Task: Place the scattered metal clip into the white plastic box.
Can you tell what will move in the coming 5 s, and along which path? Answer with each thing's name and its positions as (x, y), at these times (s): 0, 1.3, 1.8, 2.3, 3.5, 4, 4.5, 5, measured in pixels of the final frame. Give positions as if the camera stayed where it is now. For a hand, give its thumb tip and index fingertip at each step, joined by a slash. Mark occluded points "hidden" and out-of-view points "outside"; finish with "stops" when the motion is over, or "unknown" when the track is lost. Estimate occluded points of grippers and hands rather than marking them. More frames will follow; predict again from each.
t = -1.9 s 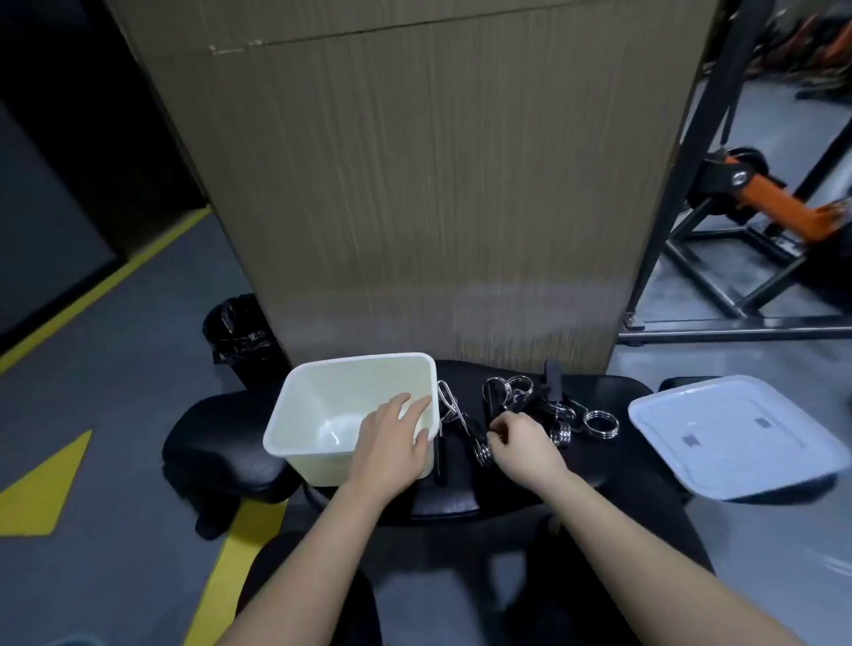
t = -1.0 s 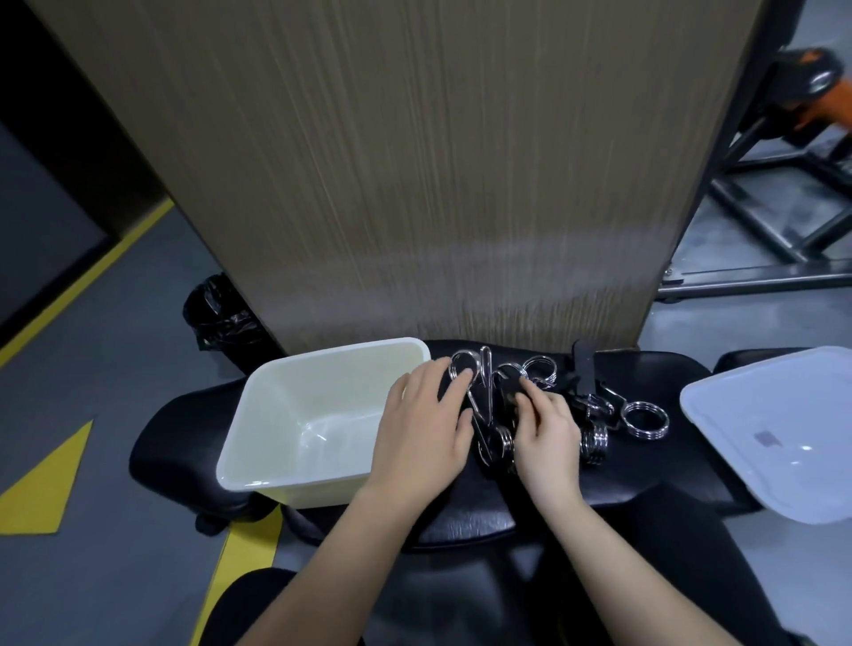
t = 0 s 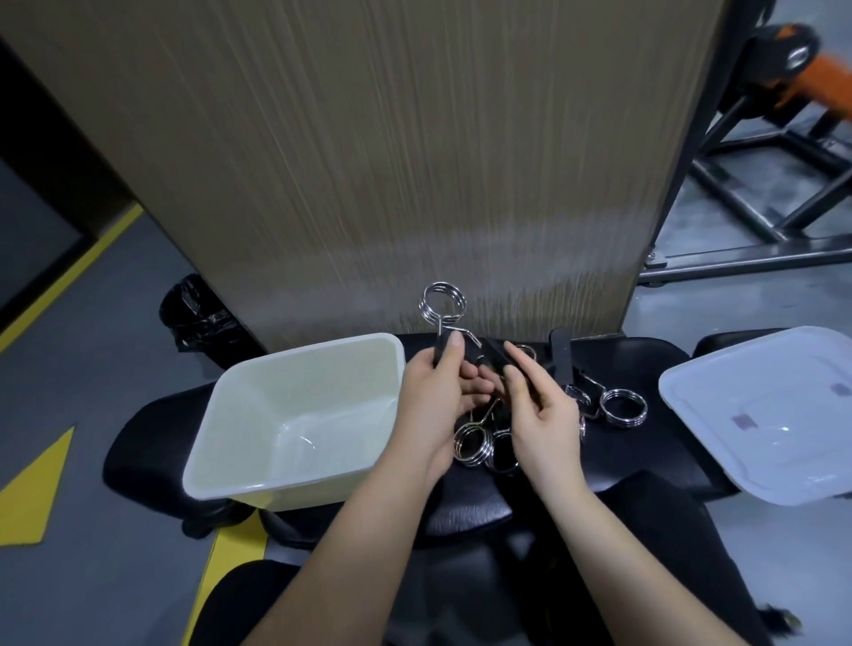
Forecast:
metal spring clip with two black grips: (453, 328) (348, 412) (359, 445) (349, 449) (325, 444) stops
metal spring clip with one black grip: (474, 434) (468, 431) (453, 406) (460, 374) (332, 369) (310, 398) (355, 408) (352, 415)
left hand: (459, 335)/(471, 355) (327, 434)/(322, 430) (318, 473)/(332, 475) (336, 422)/(336, 440) (287, 430)/(295, 420) (269, 432)/(272, 430) (311, 435)/(322, 428) (323, 449)/(325, 442)
right hand: (513, 373)/(506, 348) (496, 420)/(485, 410) (466, 396)/(462, 393) (485, 370)/(484, 357) (343, 381)/(347, 377) (398, 412)/(390, 419) (402, 387)/(393, 402) (400, 390)/(392, 401)

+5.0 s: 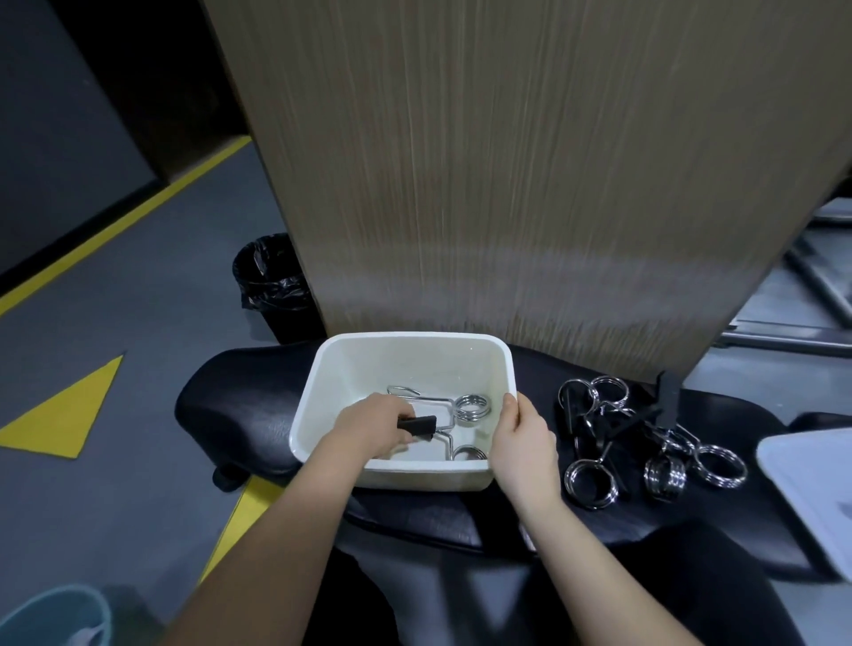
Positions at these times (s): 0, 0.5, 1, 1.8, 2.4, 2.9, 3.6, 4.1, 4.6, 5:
metal spring clip with one black grip: (443, 410) (485, 413) stops
large metal spring clip with black grips: (666, 446) (666, 446) (666, 446) (661, 463) (694, 413) (593, 447) (591, 386) (502, 347) (468, 374) (488, 415)
metal spring clip with one black grip: (591, 466) (591, 466) (591, 466) (591, 466) (591, 466) (591, 466) (591, 466) (591, 466) (569, 428) (583, 410)
left hand: (410, 437)/(411, 430) (423, 401)/(418, 392) (548, 427)/(507, 407) (527, 441)/(519, 402) (526, 439)/(516, 403) (536, 446)/(522, 389) (575, 399)/(587, 369) (476, 353)/(491, 366) (442, 369)/(452, 382) (462, 422)/(456, 424)
right hand: (513, 398)/(496, 406) (514, 397)/(495, 409) (650, 420)/(648, 442) (665, 412)/(662, 424) (630, 402)/(675, 382) (623, 409)/(638, 407) (634, 395)/(618, 392) (586, 407)/(576, 403) (558, 463)/(566, 464) (584, 420)/(577, 433)

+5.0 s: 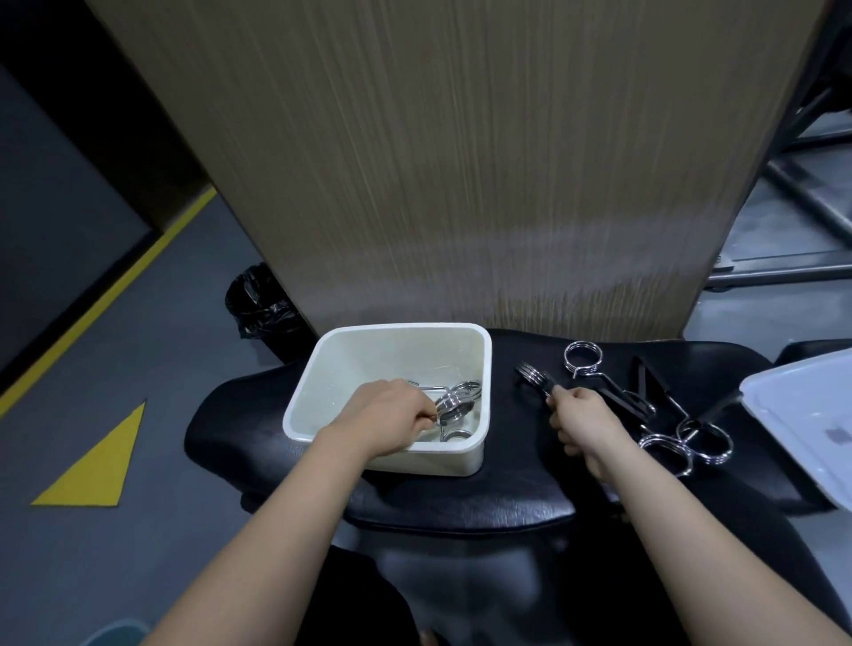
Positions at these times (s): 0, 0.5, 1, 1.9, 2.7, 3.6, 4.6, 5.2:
large metal spring clip with black grips: (450, 402) (428, 381) (435, 416) (446, 413) stops
metal spring clip with one black grip: (541, 382) (539, 377) (524, 371) (478, 328) (380, 276) (431, 388) (430, 393) (455, 390)
left hand: (431, 413)/(428, 416) (417, 404)/(403, 401) (416, 424)/(418, 416) (456, 339)/(427, 282) (394, 306)/(391, 311) (410, 388)/(408, 353) (398, 434)/(408, 378) (453, 375)/(450, 389)
right hand: (555, 391)/(549, 404) (558, 380)/(548, 394) (552, 376)/(540, 389) (528, 352)/(506, 363) (504, 366)/(487, 364) (497, 368)/(482, 367) (499, 380)/(492, 373) (540, 370)/(534, 365)

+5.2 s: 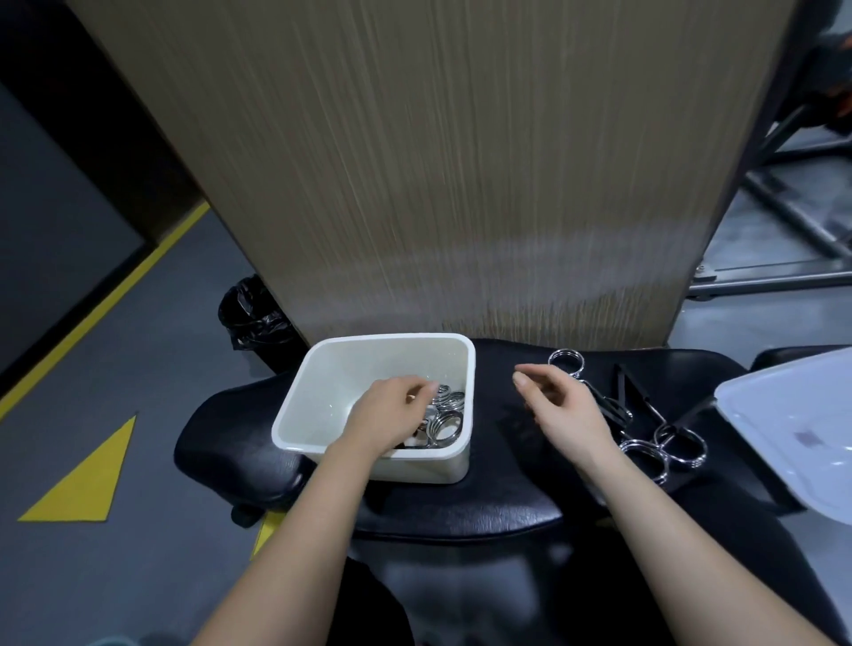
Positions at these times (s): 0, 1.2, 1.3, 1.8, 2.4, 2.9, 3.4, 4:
metal spring clip with one black grip: (572, 369) (586, 371) (594, 366) (566, 334) (345, 310) (396, 388) (415, 368) (376, 402)
left hand: (436, 384)/(435, 397) (544, 386)/(514, 351) (551, 383)/(520, 355) (535, 342)/(549, 379) (331, 370)/(337, 358) (375, 414)/(377, 407) (385, 389)/(391, 401) (324, 374)/(323, 364)
right hand: (519, 378)/(514, 373) (637, 382)/(637, 404) (645, 376)/(632, 401) (642, 386)/(625, 383) (474, 366)/(503, 353) (493, 384)/(508, 345) (469, 378)/(483, 359) (440, 372)/(441, 390)

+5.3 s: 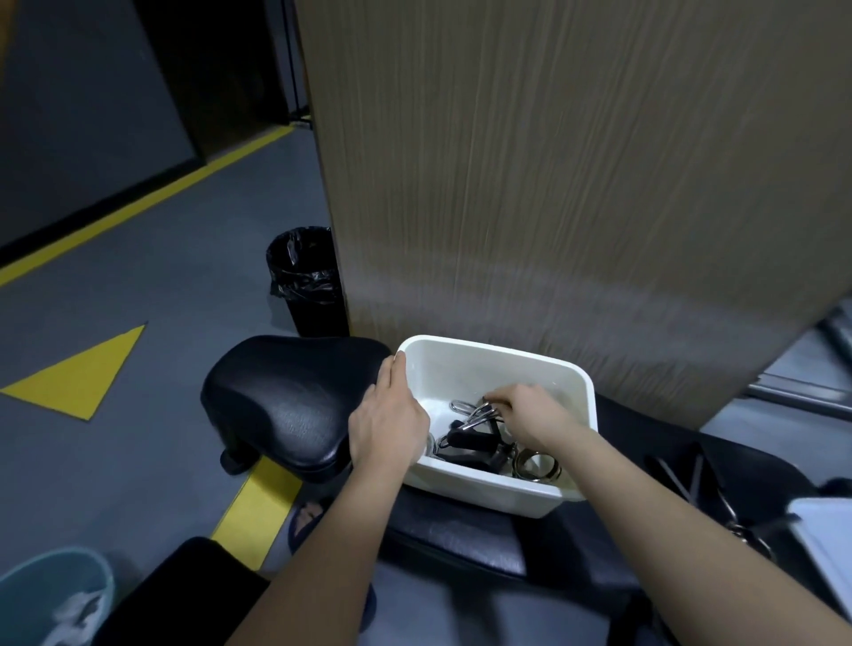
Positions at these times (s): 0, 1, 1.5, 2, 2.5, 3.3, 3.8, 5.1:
large metal spring clip with black grips: (692, 499) (691, 493) (698, 475) (731, 468) (684, 472) (719, 435) (755, 431) (450, 411)
large metal spring clip with black grips: (735, 519) (735, 519) (700, 530) (773, 545) (747, 538) (717, 524) (733, 530) (733, 530)
left hand: (401, 394)/(396, 350) (620, 458)/(585, 430) (619, 460)/(585, 432) (736, 514)/(711, 422) (662, 444)/(656, 449) (690, 414)/(698, 398) (721, 425)/(722, 425) (394, 388)/(389, 372)
right hand: (501, 400)/(485, 398) (662, 510)/(695, 517) (710, 454)/(709, 454) (804, 436)/(758, 437) (679, 510)/(693, 472) (710, 536)/(732, 500) (758, 429)/(744, 426) (482, 397)/(480, 397)

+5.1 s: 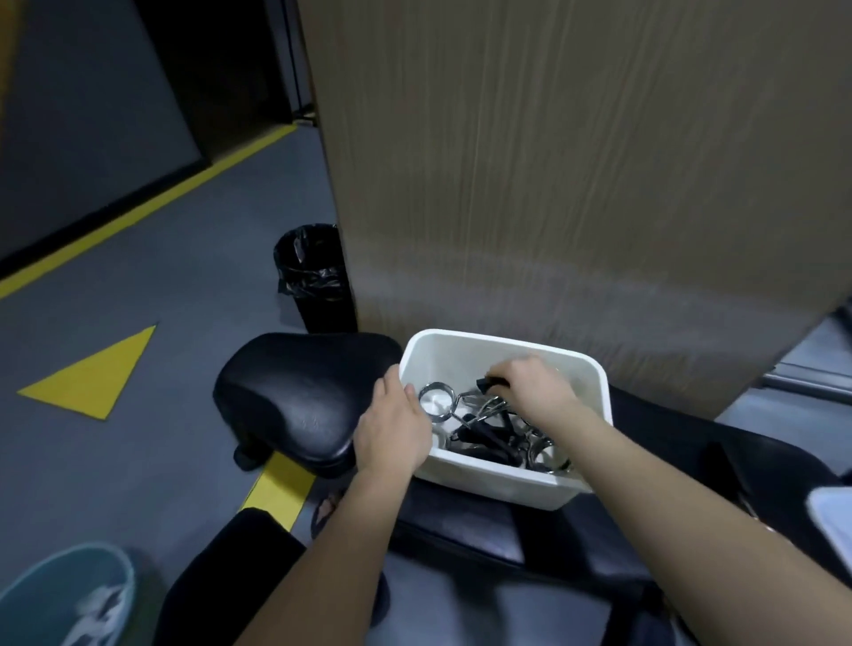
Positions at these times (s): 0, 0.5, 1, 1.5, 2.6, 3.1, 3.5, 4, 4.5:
large metal spring clip with black grips: (740, 495) (740, 495) (740, 495) (738, 375) (492, 399) (484, 385) (473, 392) (527, 400) (527, 400)
left hand: (406, 381)/(400, 366) (412, 384)/(398, 365) (568, 419)/(536, 383) (560, 421)/(541, 399) (406, 372)/(395, 384) (409, 372)/(396, 383) (410, 371)/(395, 382) (518, 399)/(501, 393) (653, 465)/(620, 390)
right hand: (493, 389)/(492, 389) (523, 387)/(514, 384) (671, 521)/(680, 469) (710, 373)/(715, 367) (521, 406)/(517, 372) (513, 367)/(511, 359) (519, 372)/(513, 358) (664, 445)/(666, 417) (842, 622)/(850, 598)

